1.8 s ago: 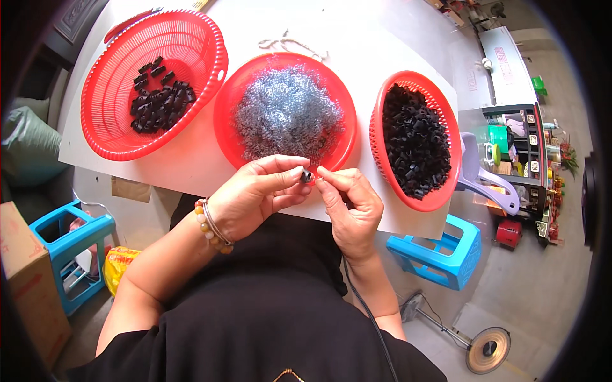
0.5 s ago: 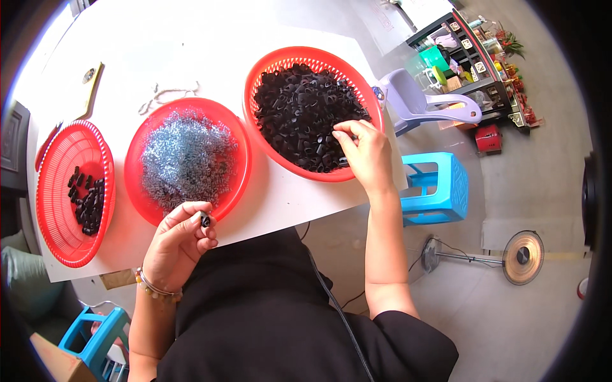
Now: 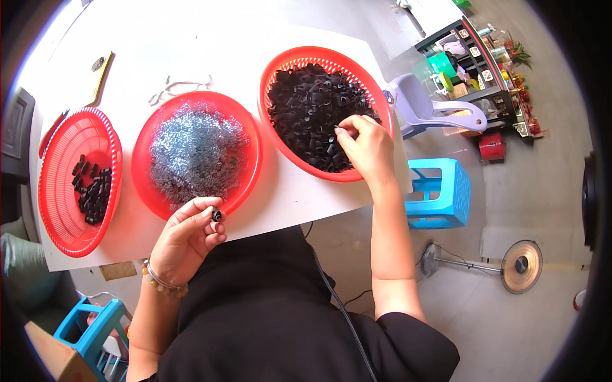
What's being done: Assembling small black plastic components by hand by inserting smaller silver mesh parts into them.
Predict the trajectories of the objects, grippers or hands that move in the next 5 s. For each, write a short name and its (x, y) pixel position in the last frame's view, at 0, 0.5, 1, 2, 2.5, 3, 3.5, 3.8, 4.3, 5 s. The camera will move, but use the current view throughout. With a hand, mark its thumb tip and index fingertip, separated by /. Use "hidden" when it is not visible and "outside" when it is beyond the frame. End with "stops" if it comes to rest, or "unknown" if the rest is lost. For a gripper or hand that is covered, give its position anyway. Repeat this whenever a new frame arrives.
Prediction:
black plastic housing: (216, 215) (230, 208) (225, 208) (229, 191) (229, 204) (240, 216) (242, 223) (242, 223) (239, 218) (236, 224)
small black plastic plunger: hidden (260, 212) (235, 209) (235, 204) (234, 218) (241, 229) (245, 237) (246, 237) (241, 234) (237, 237)
left hand: (205, 211)/(217, 199) (217, 210)/(224, 195) (217, 210)/(221, 196) (229, 202)/(229, 174) (229, 212)/(223, 167) (233, 226)/(219, 165) (234, 239)/(221, 160) (233, 239)/(220, 163) (226, 238)/(211, 163) (230, 221)/(239, 197)
right hand: (340, 130)/(344, 128) (266, 211)/(262, 208) (242, 209)/(239, 210) (240, 208)/(237, 208) (236, 225)/(230, 184) (240, 234)/(232, 203) (241, 249)/(235, 208) (241, 251)/(235, 210) (241, 244)/(235, 201) (238, 244)/(227, 208)

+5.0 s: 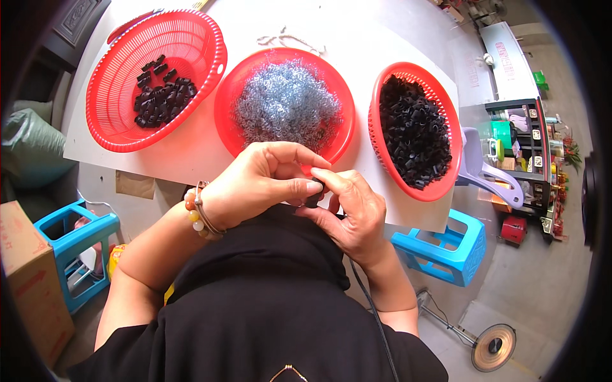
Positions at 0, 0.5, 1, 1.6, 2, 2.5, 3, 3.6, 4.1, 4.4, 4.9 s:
black plastic housing: (317, 190) (315, 193) (313, 200) (316, 198) (318, 195) (316, 191) (317, 185) (318, 180) (309, 172) (310, 168) (318, 167)
left hand: (317, 185)/(328, 167) (314, 193)/(327, 171) (302, 205)/(328, 162) (301, 210)/(331, 168) (304, 203)/(329, 171) (303, 199)/(326, 169) (300, 211)/(329, 159) (308, 209)/(328, 161) (306, 200)/(322, 151) (303, 194)/(323, 148) (318, 176)/(329, 140)
right hand: (303, 210)/(317, 171) (304, 210)/(315, 178) (299, 219)/(311, 181) (301, 216)/(315, 181) (304, 214)/(318, 178) (305, 206)/(319, 175) (306, 199)/(320, 172) (309, 190)/(321, 170) (303, 182)/(316, 164) (307, 182)/(320, 160) (307, 181)/(329, 156)

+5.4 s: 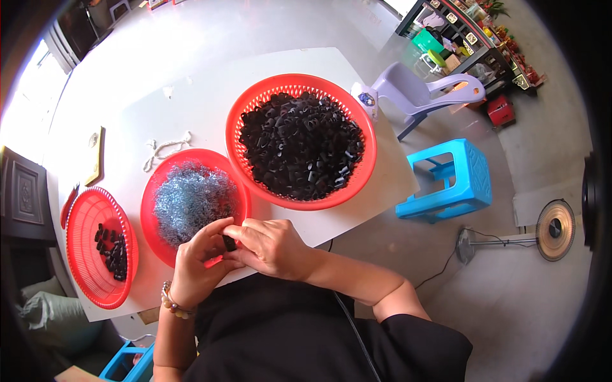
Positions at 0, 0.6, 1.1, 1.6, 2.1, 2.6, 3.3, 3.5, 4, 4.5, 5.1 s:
black plastic housing: (229, 243) (99, 230) (100, 246) hidden hidden hidden hidden hidden hidden hidden hidden
black plastic housing: hidden hidden (341, 149) (243, 258) (208, 251) (205, 247) (216, 248) (217, 252) (226, 259) (222, 258) (217, 256)
small silver spring: hidden hidden hidden hidden hidden (243, 211) (221, 250) (216, 255) hidden hidden hidden
left hand: (240, 260)/(232, 222) (118, 237)/(112, 233) (99, 251)/(97, 243) (187, 258)/(193, 244) (205, 254)/(211, 242) (202, 250)/(204, 238) (217, 253)/(216, 241) (212, 254)/(215, 243) (215, 258)/(221, 248) unknown
right hand: (231, 255)/(229, 233) (334, 157)/(340, 141) (337, 148)/(341, 142) (257, 254)/(243, 249) (249, 216)/(247, 212) (246, 213)/(248, 210) (231, 251)/(234, 247) (222, 254)/(228, 248) (293, 174)/(300, 168) (314, 160)/(325, 159) (328, 165)/(327, 163)

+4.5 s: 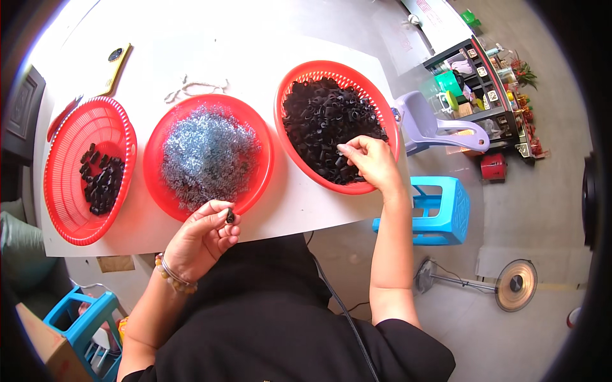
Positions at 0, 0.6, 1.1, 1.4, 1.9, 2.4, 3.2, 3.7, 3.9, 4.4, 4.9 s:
black plastic housing: (229, 215) (225, 212) (235, 204) (238, 207) (239, 209) (236, 203) (238, 194) (238, 187) (240, 185) (242, 194) (252, 211)
small black plastic plunger: hidden hidden (273, 210) (247, 217) (245, 213) (247, 204) (250, 193) (247, 195) (248, 192) (243, 206) (254, 223)
right hand: (339, 149)/(346, 152) (349, 158)/(347, 156) (280, 215)/(274, 205) (253, 221)/(251, 214) (252, 216)/(247, 209) (255, 204)/(251, 199) (256, 196)/(250, 189) (253, 200)/(250, 192) (251, 200)/(250, 191) (242, 218)/(252, 170) (248, 234)/(250, 207)

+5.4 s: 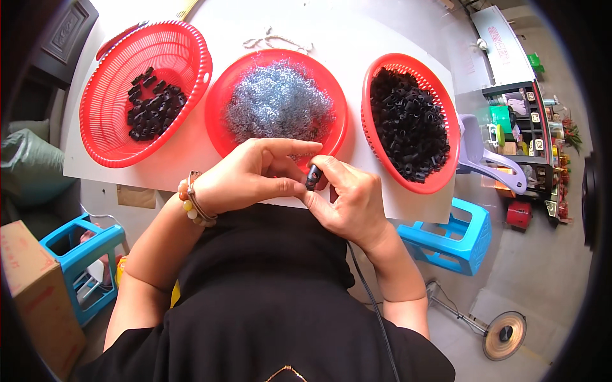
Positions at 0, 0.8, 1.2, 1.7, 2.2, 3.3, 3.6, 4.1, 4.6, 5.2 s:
black plastic housing: (314, 175) (307, 189) (309, 191) (307, 187) (303, 186) (275, 149) (165, 76) (155, 78) (146, 80) hidden
small black plastic plunger: (310, 186) (303, 199) (304, 202) hidden hidden hidden hidden hidden hidden hidden
left hand: (303, 192)/(320, 151) (298, 199)/(312, 171) (289, 223)/(326, 164) (291, 211)/(322, 164) (287, 211)/(321, 163) (268, 160)/(288, 120) (159, 84)/(166, 63) (147, 88)/(149, 76) (140, 89)/(140, 82) (319, 193)/(321, 174)
right hand: (303, 189)/(315, 169) (297, 208)/(306, 180) (301, 204)/(312, 188) (303, 198)/(315, 188) (300, 195)/(311, 188) (338, 172)/(358, 156) (431, 157)/(431, 153) (415, 165)/(417, 165) (425, 158)/(429, 160) (334, 192)/(337, 185)

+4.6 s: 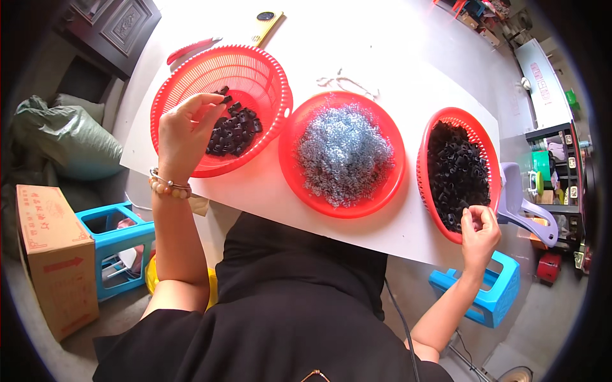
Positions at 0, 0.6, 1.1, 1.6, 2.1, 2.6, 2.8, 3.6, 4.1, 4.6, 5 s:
black plastic housing: hidden (377, 223) (342, 208) (343, 203) (357, 206) (353, 218) (356, 227) (348, 217) (358, 220) (358, 218) (361, 215)
small black plastic plunger: hidden hidden hidden hidden hidden hidden hidden hidden (424, 219) (370, 209) (375, 212)
small silver spring: hidden hidden hidden (381, 193) (364, 214) hidden hidden hidden hidden hidden hidden
left hand: (219, 107)/(220, 100) (373, 234)/(377, 217) (338, 204)/(346, 200) (340, 198)/(339, 194) (350, 200)/(353, 195) (348, 212)/(352, 205) (350, 221)/(356, 220) (345, 207)/(352, 206) (356, 206)/(366, 203) stops
right hand: (467, 210)/(470, 212) (385, 234)/(389, 228) (381, 202)/(384, 195) (384, 198)/(387, 195) (371, 219)/(372, 213) (360, 225)/(369, 222) (361, 232)/(373, 230) (450, 202)/(452, 198) (428, 228)/(431, 224) (374, 217)/(378, 212) (380, 213)/(380, 207)

